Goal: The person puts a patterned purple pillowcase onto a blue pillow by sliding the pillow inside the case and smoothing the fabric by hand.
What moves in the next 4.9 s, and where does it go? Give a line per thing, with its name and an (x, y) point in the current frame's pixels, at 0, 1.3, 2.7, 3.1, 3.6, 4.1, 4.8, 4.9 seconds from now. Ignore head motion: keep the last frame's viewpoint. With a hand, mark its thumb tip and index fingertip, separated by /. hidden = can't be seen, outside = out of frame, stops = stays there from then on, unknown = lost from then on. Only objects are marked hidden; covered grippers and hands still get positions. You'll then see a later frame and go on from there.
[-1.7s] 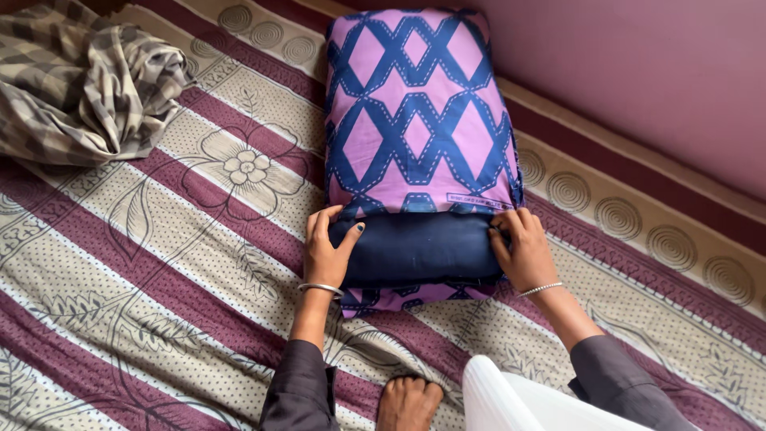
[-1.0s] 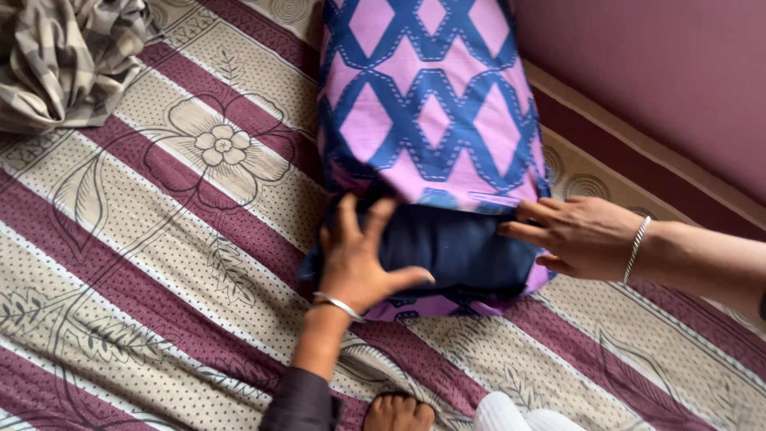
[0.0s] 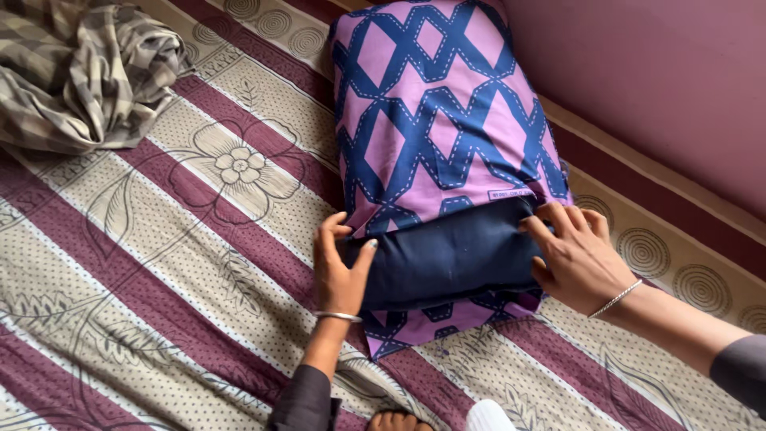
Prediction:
navy blue pillow: (445, 254) (500, 243) (483, 254) (476, 256) (446, 258) (448, 248) (464, 235) (462, 238)
left hand: (375, 244)/(345, 218) (366, 243)/(383, 238) (338, 237)/(334, 258) (344, 248)/(336, 236) (366, 294)/(325, 248) (343, 258)/(342, 234) (337, 255)/(330, 250) (346, 245)/(333, 248)
right hand: (535, 265)/(518, 221) (422, 296)/(384, 276) (393, 307)/(372, 285) (411, 335)/(372, 312) (451, 353)/(455, 321) (465, 313)/(463, 297) (473, 288)/(489, 273) (481, 287)/(493, 275)

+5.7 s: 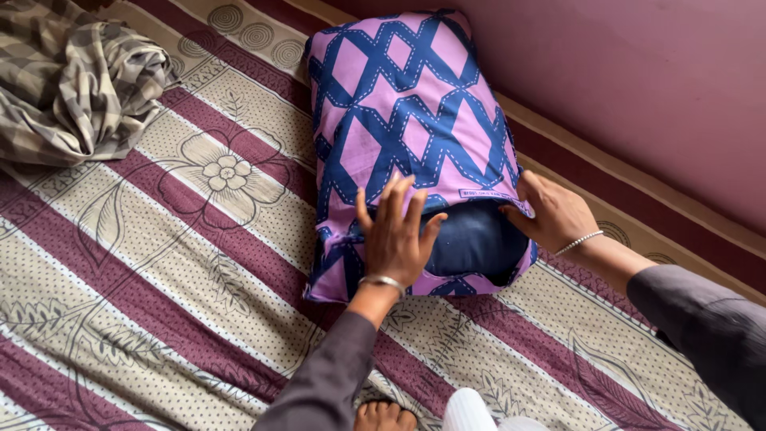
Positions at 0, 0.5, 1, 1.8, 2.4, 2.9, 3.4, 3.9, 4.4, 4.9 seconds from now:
purple and blue patterned pillowcase: (409, 134) (412, 136) (414, 137) (411, 134) (413, 133) (418, 140) (480, 99) (422, 153) (342, 211) (391, 202)
navy blue pillow: (469, 239) (463, 249) (460, 251) (462, 251) (460, 254) (446, 250) (497, 230) hidden hidden hidden
left hand: (442, 212)/(424, 191) (424, 227)/(418, 192) (414, 219)/(422, 198) (440, 198)/(433, 164) (446, 214)/(444, 168) (338, 181)/(336, 164) (376, 135)/(376, 129) (372, 108)/(372, 107) (262, 229)/(225, 214) (326, 227)/(294, 223)
right hand: (506, 209)/(525, 195) (500, 219)/(485, 181) (501, 224)/(491, 196) (507, 216)/(509, 193) (506, 168)/(513, 165) (499, 163)/(501, 162) (556, 93)/(566, 63) (390, 185)/(376, 129) (428, 236)/(452, 209) (493, 193)/(515, 172)

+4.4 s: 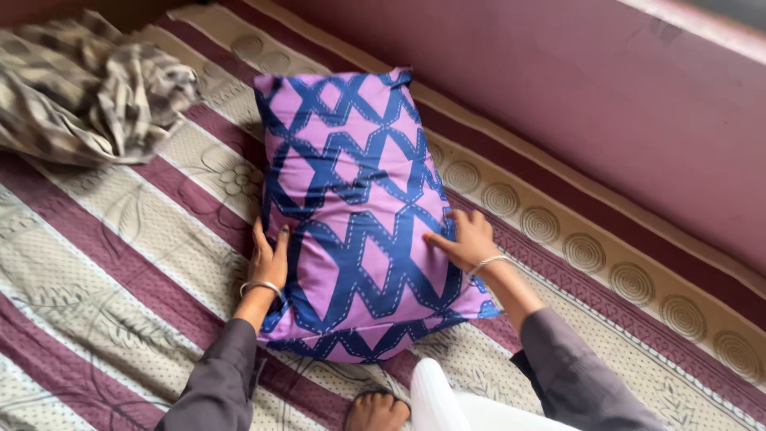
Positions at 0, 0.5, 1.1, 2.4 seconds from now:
purple and blue patterned pillowcase: (357, 215) (399, 209) (414, 203) (417, 208)
left hand: (287, 228)/(256, 215) (342, 229)/(314, 227) (428, 217)/(411, 174) (340, 252)/(336, 250)
right hand: (430, 241)/(453, 219) (486, 203)/(507, 186) (523, 220)/(529, 221) (415, 246)/(411, 235)

